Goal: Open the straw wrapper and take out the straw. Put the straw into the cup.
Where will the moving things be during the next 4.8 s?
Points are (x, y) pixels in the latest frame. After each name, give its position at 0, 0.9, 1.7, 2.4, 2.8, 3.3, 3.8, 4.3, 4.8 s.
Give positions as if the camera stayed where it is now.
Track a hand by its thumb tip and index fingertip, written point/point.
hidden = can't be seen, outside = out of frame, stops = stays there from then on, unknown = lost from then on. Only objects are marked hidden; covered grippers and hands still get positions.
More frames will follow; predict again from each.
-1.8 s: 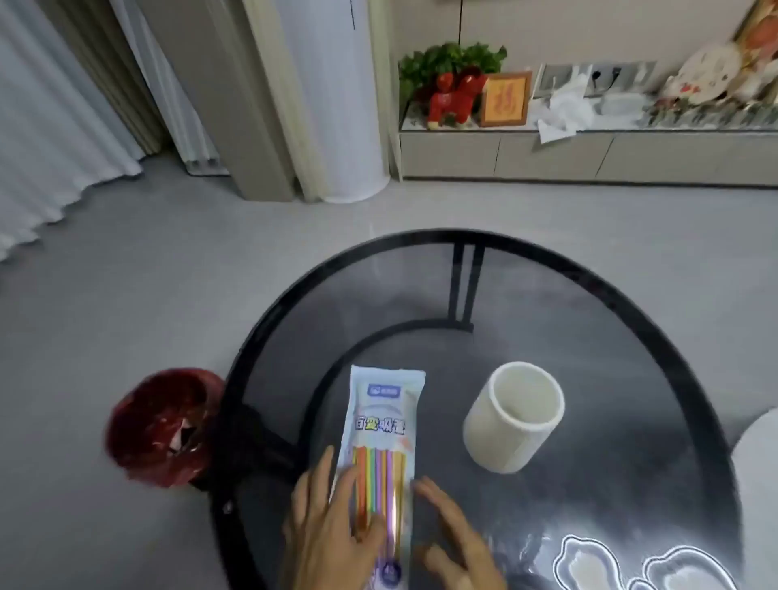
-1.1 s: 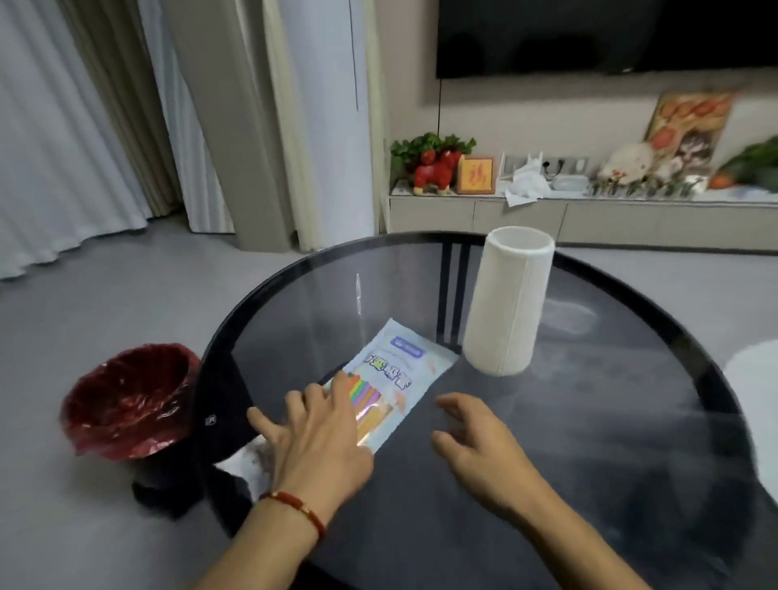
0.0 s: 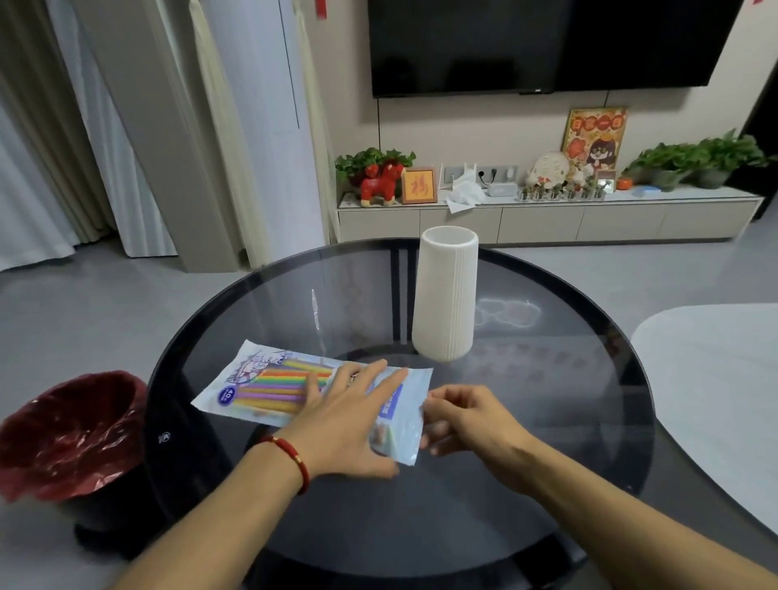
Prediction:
plastic straw packet: (314, 395) (309, 392) (305, 406) (320, 394) (298, 397) (295, 404) (285, 409) (248, 427) (254, 431)
bunch of multicolored straws: hidden hidden hidden hidden hidden hidden (413, 383) (419, 391) (460, 377)
left hand: (400, 462)/(404, 366) (422, 378)/(389, 377) (410, 395)/(407, 407) (422, 510)/(428, 354) (401, 425)/(403, 379) (395, 442)/(401, 356) (390, 432)/(391, 356) (401, 429)/(387, 381) (403, 402)/(391, 397)
right hand: (426, 401)/(417, 414) (420, 369)/(404, 378) (426, 414)/(423, 420) (434, 401)/(418, 385) (419, 397)/(427, 381) (396, 397)/(390, 413) (426, 380)/(434, 367) (480, 371)/(478, 374) (464, 356)/(442, 374)

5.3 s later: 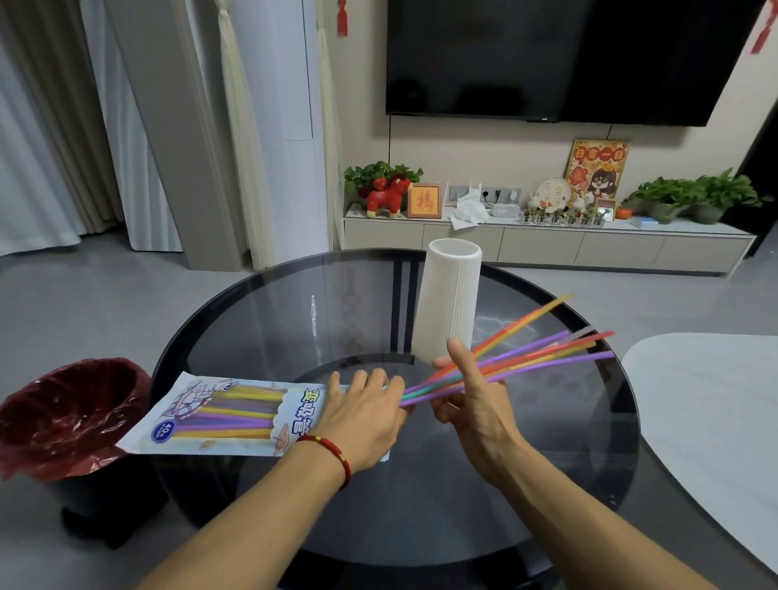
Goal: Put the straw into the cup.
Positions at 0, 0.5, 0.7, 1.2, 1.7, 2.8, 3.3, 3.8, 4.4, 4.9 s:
plastic straw packet: (261, 416) (254, 421) (255, 420) (251, 419) (251, 419) (251, 419) (251, 419) (251, 419) (246, 419) (272, 333)
bunch of multicolored straws: (492, 366) (587, 292) (559, 221) (501, 269) (467, 333) (498, 334) (584, 193) (457, 241) stops
left hand: (403, 402)/(394, 395) (410, 421)/(398, 381) (429, 419)/(414, 365) (459, 391)/(451, 368) (432, 395)/(429, 342) (442, 388)/(424, 353) (392, 385)/(383, 366) (408, 402)/(393, 366) (359, 478)/(362, 406) (367, 411)/(403, 356)
right hand: (446, 342)/(432, 374) (523, 308)/(520, 327) (513, 258)/(519, 285) (463, 309)/(467, 328) (438, 379)/(447, 392) (472, 321)/(475, 353) (559, 181)/(539, 201) (454, 237)/(471, 242) (427, 404)/(420, 408) (397, 408)/(375, 418)

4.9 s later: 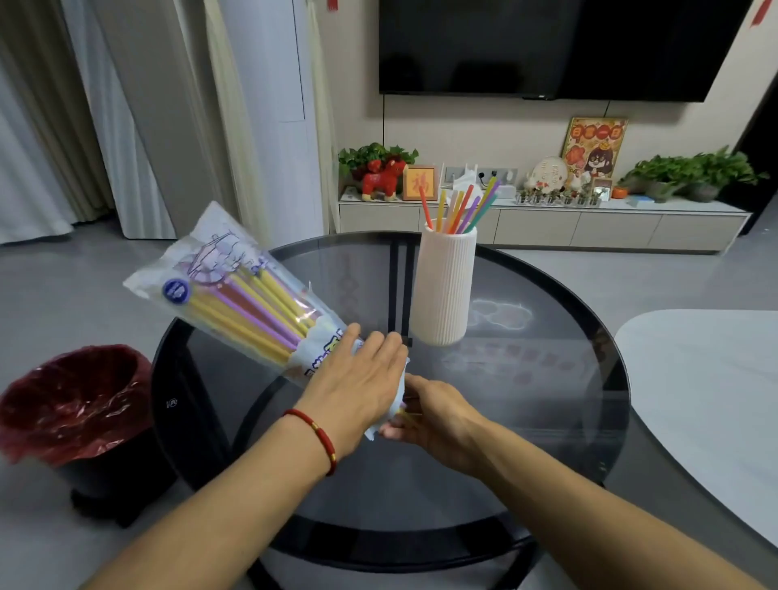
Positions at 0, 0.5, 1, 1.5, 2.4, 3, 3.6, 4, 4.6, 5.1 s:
plastic straw packet: (270, 314) (263, 404) (242, 412) (239, 409) (241, 411) (251, 410) (249, 411) (244, 411) (262, 390) (249, 397)
bunch of green, purple and yellow straws: hidden (403, 398) (408, 386) (439, 349) (503, 292) (613, 188) (474, 194) (465, 214) stops
bunch of mostly purple straws: hidden hidden hidden (415, 407) (415, 407) (415, 407) (415, 407) (415, 407) (401, 394) (419, 380)
left hand: (366, 388)/(400, 334) (425, 447)/(400, 358) (387, 414)/(393, 379) (392, 373)/(381, 382) (402, 403)/(398, 402) (418, 392)/(414, 380) (412, 400)/(414, 384) (422, 444)/(413, 368) (397, 433)/(405, 359) (406, 399)/(390, 378)
right hand: (395, 385)/(374, 395) (396, 366)/(408, 389) (445, 347)/(453, 370) (496, 294)/(454, 320) (473, 320)/(482, 346) (509, 201)/(495, 222) (449, 193)/(460, 219) (468, 159)/(480, 163) (420, 386)/(428, 394) (434, 383)/(459, 378)

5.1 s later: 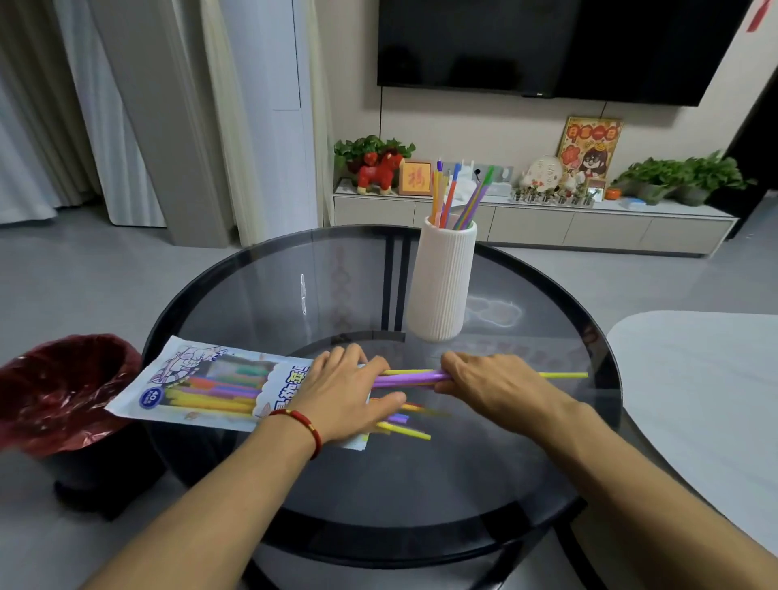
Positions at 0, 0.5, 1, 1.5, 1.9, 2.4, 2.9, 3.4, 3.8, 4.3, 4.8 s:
plastic straw packet: (243, 392) (246, 394) (248, 403) (240, 425) (246, 424) stops
bunch of mostly purple straws: (419, 378) (429, 393) (446, 343) (479, 342) (520, 271) (478, 275) (495, 309) (503, 304) (519, 286) (502, 299) (504, 300)
left hand: (402, 396)/(385, 374) (408, 400)/(406, 381) (400, 363)/(400, 356) (416, 388)/(402, 377) (425, 406)/(408, 382) (424, 401)/(412, 393) (426, 398)/(417, 390) stops
right hand: (431, 380)/(455, 376) (435, 404)/(467, 388) (421, 341)/(421, 379) (453, 342)/(445, 354) (497, 270)/(498, 296) (472, 281)/(490, 301) (481, 305)/(493, 332) (473, 300)/(486, 327) (484, 290)/(479, 319) (468, 323)/(467, 344) (466, 333)/(463, 359)

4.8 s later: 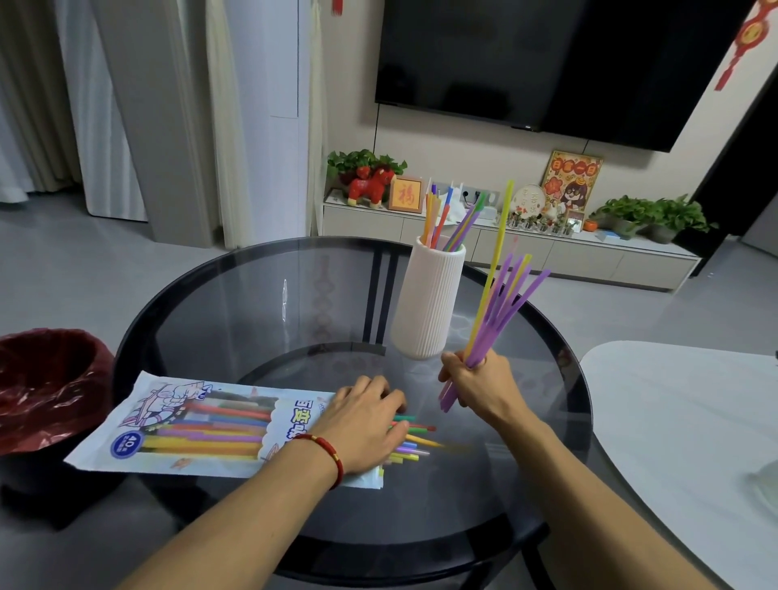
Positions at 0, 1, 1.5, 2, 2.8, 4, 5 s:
plastic straw packet: (229, 429) (234, 432) (233, 431) (232, 432) (236, 405) (216, 419) (230, 419)
bunch of mostly purple straws: (489, 322) (483, 175) (452, 232) (452, 232) hidden hidden hidden
bunch of blue, green and orange straws: hidden (409, 432) (409, 432) (409, 432) (400, 402) (436, 367) (501, 310)
left hand: (408, 417)/(401, 405) (404, 417)/(398, 410) (405, 417)/(399, 408) (379, 500)/(388, 389) (367, 451)/(384, 361) (380, 402)/(366, 401) (392, 417)/(388, 415)
right hand: (450, 351)/(445, 377) (441, 223)/(445, 233) (454, 173)/(464, 172) (487, 240)/(479, 228) (413, 389)/(407, 395) (433, 357)/(428, 370) (452, 343)/(451, 363)

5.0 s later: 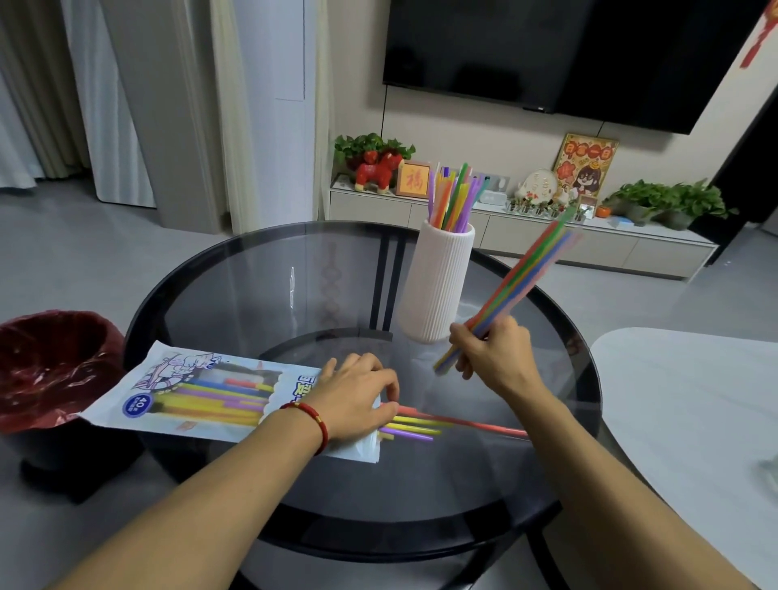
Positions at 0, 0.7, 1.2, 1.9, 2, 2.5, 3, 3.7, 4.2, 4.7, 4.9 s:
plastic straw packet: (237, 399) (246, 398) (245, 395) (242, 392) (244, 393) (268, 386) (260, 375) (243, 370) (251, 378) stops
bunch of blue, green and orange straws: (511, 292) (502, 147) (446, 199) hidden hidden hidden hidden hidden hidden hidden hidden
bunch of red, yellow and purple straws: (417, 422) (417, 422) (417, 422) (417, 422) (417, 422) (420, 413) (411, 411) (452, 372) (523, 319) (495, 315) (507, 318)
left hand: (398, 400)/(394, 397) (397, 384)/(399, 369) (400, 382)/(400, 365) (378, 463)/(383, 359) (381, 461)/(383, 360) (398, 449)/(400, 355) (369, 445)/(392, 374) (375, 382)/(374, 386) (401, 410)/(393, 385) (400, 409)/(390, 398) (403, 408)/(392, 397)
right hand: (460, 326)/(458, 347) (454, 203)/(460, 218) (445, 180)/(468, 117) (452, 301)/(449, 302) (450, 400)/(450, 367) (400, 426)/(409, 392) (414, 412)/(435, 417) (525, 359)/(473, 377) (483, 318)/(466, 345) (471, 324)/(470, 354) (478, 327)/(471, 355)

